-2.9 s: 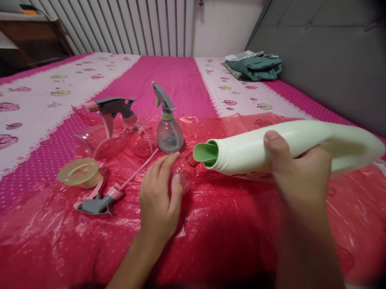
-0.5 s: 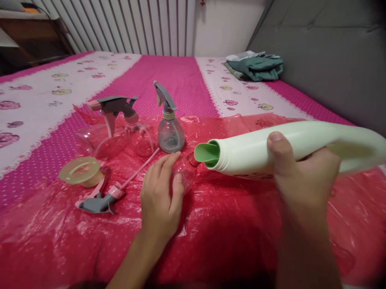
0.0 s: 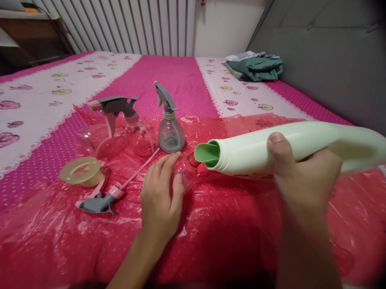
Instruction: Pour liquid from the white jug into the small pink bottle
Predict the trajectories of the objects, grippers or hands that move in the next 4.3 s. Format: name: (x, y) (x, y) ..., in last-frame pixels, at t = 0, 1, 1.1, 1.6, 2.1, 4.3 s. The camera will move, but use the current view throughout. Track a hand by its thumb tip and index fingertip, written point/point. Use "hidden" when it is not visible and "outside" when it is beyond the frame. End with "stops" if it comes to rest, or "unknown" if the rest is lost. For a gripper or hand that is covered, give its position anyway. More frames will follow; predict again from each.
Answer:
white plastic jug with green spout: (297, 149) (299, 146) (300, 146) (305, 143) (310, 141) (316, 139)
right hand: (269, 134)/(279, 144) (266, 136)/(277, 139) (266, 137)/(276, 138) (265, 140)/(282, 127) (268, 142)/(287, 121) (272, 144)/(299, 116)

